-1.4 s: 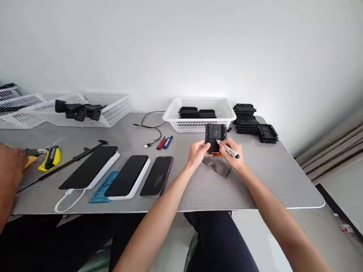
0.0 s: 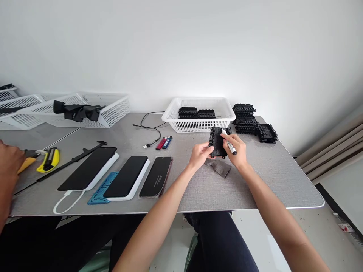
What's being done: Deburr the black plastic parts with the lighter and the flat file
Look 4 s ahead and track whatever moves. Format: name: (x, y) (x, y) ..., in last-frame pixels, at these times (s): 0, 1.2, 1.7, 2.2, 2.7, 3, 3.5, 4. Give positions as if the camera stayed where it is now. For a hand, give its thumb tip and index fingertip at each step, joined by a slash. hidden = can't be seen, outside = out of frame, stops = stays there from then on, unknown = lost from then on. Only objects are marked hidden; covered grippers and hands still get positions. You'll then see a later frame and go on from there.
black plastic part: (218, 141) (207, 135) (211, 124) (204, 104) (204, 110) stops
black plastic part: (267, 132) (267, 132) (267, 132) (267, 132) (267, 132) (267, 132) (265, 130) (269, 111)
white marker pen: (229, 143) (239, 152) (243, 159) stops
left hand: (216, 147)/(217, 147) (203, 139)/(204, 143) (203, 119)/(203, 118) (196, 106)/(196, 102) (197, 110)/(197, 110) (188, 93)/(189, 92) (184, 123)/(184, 119) (195, 133)/(195, 129)
right hand: (225, 141)/(220, 136) (243, 156)/(236, 155) (218, 114)/(219, 123) (209, 98)/(211, 101) (207, 104)/(210, 103) (230, 88)/(228, 86) (256, 133)/(266, 128) (259, 118)/(278, 111)

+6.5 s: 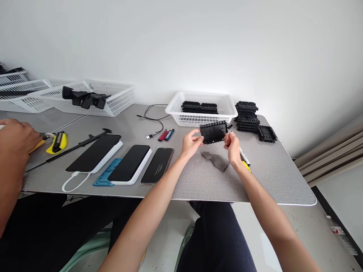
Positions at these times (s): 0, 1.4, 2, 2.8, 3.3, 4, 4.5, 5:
black plastic part: (214, 132) (224, 138) (218, 136) (219, 136) (223, 138) (221, 137) (218, 137) (210, 129)
orange lighter: (226, 141) (218, 150) (228, 144) (225, 145) (216, 150) (221, 147) (231, 143) (233, 140)
left hand: (205, 137)/(202, 133) (210, 143)/(209, 141) (208, 140)/(206, 138) (209, 141)/(206, 138) (210, 142)/(210, 140) (210, 142)/(207, 140) (208, 140)/(205, 138) (209, 141)/(200, 133)
right hand: (230, 133)/(227, 141) (216, 143)/(217, 147) (228, 138)/(229, 143) (225, 137)/(226, 144) (213, 143)/(215, 149) (221, 140)/(222, 145) (231, 137)/(232, 142) unknown

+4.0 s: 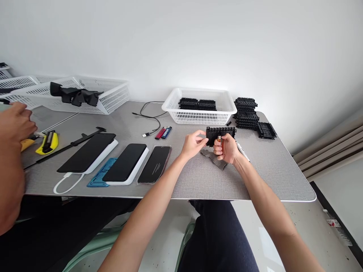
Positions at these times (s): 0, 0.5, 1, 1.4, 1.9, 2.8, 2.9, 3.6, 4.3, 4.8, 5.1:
black plastic part: (221, 134) (217, 134) (209, 126) (218, 135) (213, 134) (220, 134) (220, 134) (219, 137) (207, 128) (214, 131) (217, 132)
orange lighter: (221, 144) (231, 140) (232, 137) (233, 134) (236, 130) (221, 144) (221, 144) (226, 140) (234, 135) (235, 134) (238, 134)
left hand: (209, 140)/(206, 138) (207, 138)/(204, 136) (208, 138)/(199, 131) (208, 135)/(210, 133) (208, 137)/(205, 131) (212, 144)/(213, 136) (212, 144)/(213, 136) (212, 144)/(212, 136) (203, 134)/(199, 129) (208, 134)/(206, 131) (209, 137)/(209, 134)
right hand: (220, 138)/(222, 143) (231, 134)/(232, 139) unknown

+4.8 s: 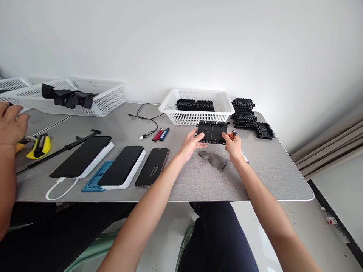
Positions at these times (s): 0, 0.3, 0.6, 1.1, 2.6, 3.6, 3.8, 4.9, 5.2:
black plastic part: (212, 132) (216, 133) (216, 135) (215, 133) (223, 134) (218, 133) stops
orange lighter: (233, 135) (236, 135) (233, 131) (226, 137) (220, 145) (227, 141) (217, 146) (223, 143) (229, 140)
left hand: (206, 135)/(205, 133) (208, 138)/(208, 135) (208, 140)/(207, 135) (206, 137)/(206, 135) (211, 141)/(212, 135) (208, 139)/(208, 133) stops
right hand: (222, 133)/(227, 139) (226, 131)/(226, 135) (229, 130)/(230, 135) (226, 131)/(221, 137) (219, 136)/(221, 143) (230, 129)/(229, 139) (216, 135)/(217, 145) (223, 136)/(224, 142) (229, 133)/(229, 139)

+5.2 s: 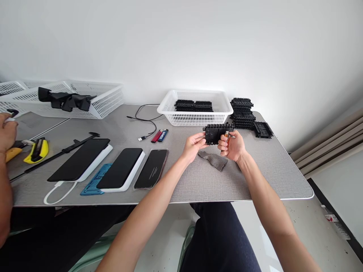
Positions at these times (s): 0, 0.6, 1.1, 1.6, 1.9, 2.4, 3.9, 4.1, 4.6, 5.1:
black plastic part: (218, 134) (210, 126) (215, 136) (211, 134) (216, 135) (218, 136) (207, 132) (209, 135) (212, 129) (208, 128)
orange lighter: (228, 140) (237, 131) (233, 133) (224, 139) (218, 142) (220, 145) (227, 142) (231, 135) (234, 136) (225, 136)
left hand: (208, 139)/(208, 134) (201, 136)/(200, 131) (208, 136)/(209, 132) (207, 137)/(205, 131) (210, 141)/(210, 133) (211, 143)/(213, 135) (201, 135)/(200, 132) (201, 137)/(201, 131) (200, 133)/(205, 133) (203, 135)/(199, 133)

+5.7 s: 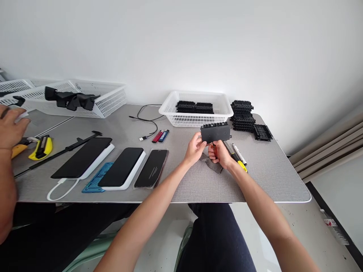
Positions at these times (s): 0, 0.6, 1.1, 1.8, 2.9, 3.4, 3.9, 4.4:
black plastic part: (216, 132) (218, 134) (219, 134) (210, 130) (195, 123) (199, 127) (205, 136) (203, 135)
orange lighter: (214, 150) (215, 151) (215, 151) (224, 147) (222, 137) (211, 149) stops
flat file with yellow and black handle: (234, 155) (234, 155) (234, 155) (234, 155) (234, 155) (234, 155) (242, 136) (269, 115)
left hand: (208, 142)/(206, 136) (209, 143)/(208, 138) (209, 143)/(208, 139) (203, 138)/(201, 133) (191, 133)/(187, 130) (191, 135)/(189, 134) (190, 141)/(196, 140) (189, 142)/(194, 140)
right hand: (212, 143)/(214, 150) (212, 144)/(213, 150) (212, 144)/(214, 149) (222, 138)/(223, 145) (219, 139)/(218, 138) (213, 150)/(213, 148) (232, 154)/(229, 154) (236, 146)/(232, 150)

